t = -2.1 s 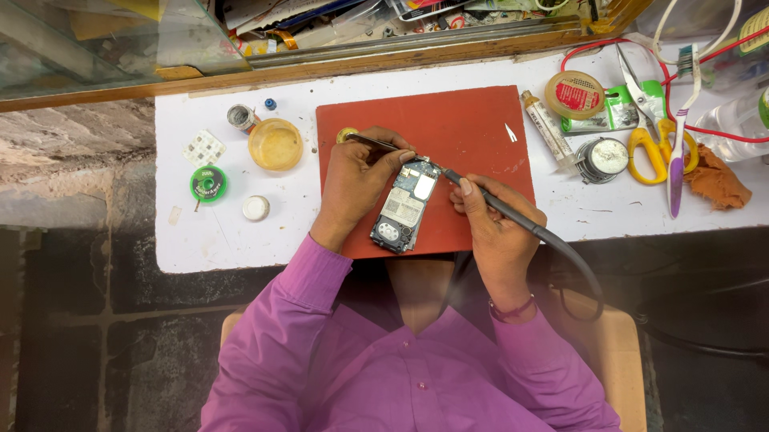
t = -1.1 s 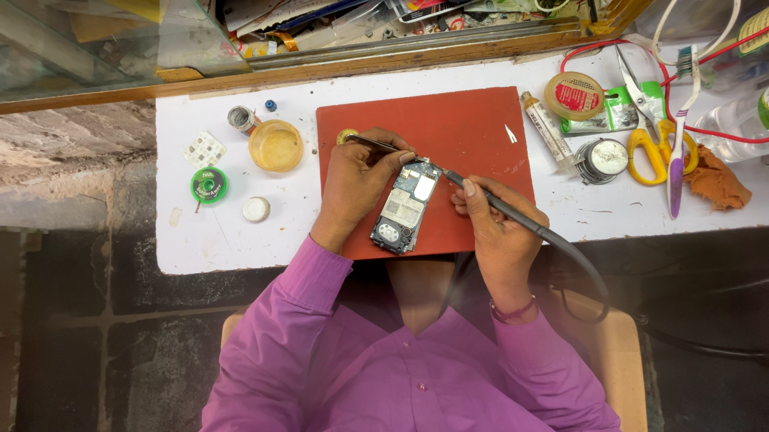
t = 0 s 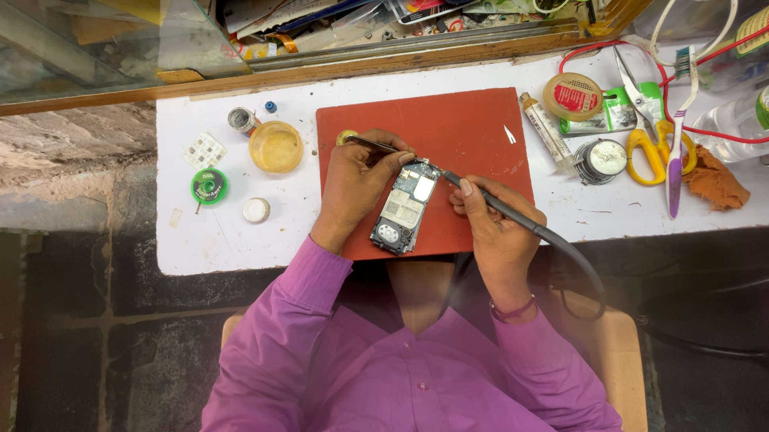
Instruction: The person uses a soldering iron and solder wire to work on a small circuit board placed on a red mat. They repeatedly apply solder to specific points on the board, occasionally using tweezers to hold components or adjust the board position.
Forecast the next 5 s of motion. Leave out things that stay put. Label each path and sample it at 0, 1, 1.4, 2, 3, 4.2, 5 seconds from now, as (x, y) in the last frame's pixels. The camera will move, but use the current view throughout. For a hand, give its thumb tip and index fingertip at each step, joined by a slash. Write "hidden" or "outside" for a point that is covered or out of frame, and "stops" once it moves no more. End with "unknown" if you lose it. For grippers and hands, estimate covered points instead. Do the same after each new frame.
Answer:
black corded soldering iron: (494, 203) (495, 202) (495, 202) (495, 202) (495, 201) (436, 229) (486, 145)
phone circuit board: (404, 208) (404, 207) (404, 207) (405, 207) (405, 207) (409, 190) (430, 169)
dark metal tweezers: (376, 146) (377, 146) (377, 146) (378, 146) (377, 145) (345, 139) (361, 144)
left hand: (406, 155)/(408, 153) (407, 154)/(407, 153) (407, 155)/(407, 153) (406, 155)/(408, 153) (407, 155)/(407, 152) (378, 140)/(377, 130) (390, 147)/(386, 140)
right hand: (467, 184)/(468, 176) (468, 184)/(466, 176) (468, 185)/(468, 176) (470, 183)/(468, 176) (470, 183)/(468, 176) (397, 245)/(418, 218) (463, 165)/(468, 143)

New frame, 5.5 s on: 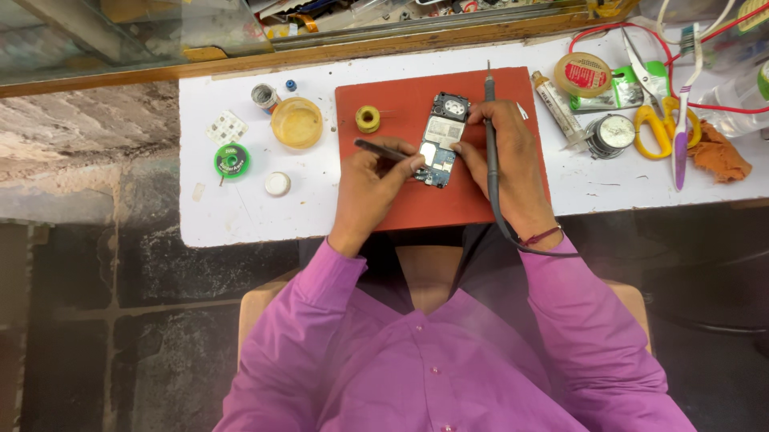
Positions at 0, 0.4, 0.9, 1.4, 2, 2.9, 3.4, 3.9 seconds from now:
black corded soldering iron: (490, 130) (530, 201) (539, 199) (517, 145) (522, 127) stops
dark metal tweezers: (387, 152) (385, 160) (341, 156) (342, 138) (379, 121) (397, 126) (398, 126) (388, 123)
left hand: (417, 158)/(414, 151) (415, 167)/(410, 162) (372, 156)/(369, 148) (363, 142)/(358, 129) (415, 126)/(403, 104) (427, 133)/(419, 107) (427, 133)/(419, 107) (415, 126)/(404, 103)
right hand: (462, 141)/(477, 117) (529, 211)/(519, 184) (562, 190)/(530, 181) (531, 129)/(505, 128) (511, 114)/(500, 113) stops

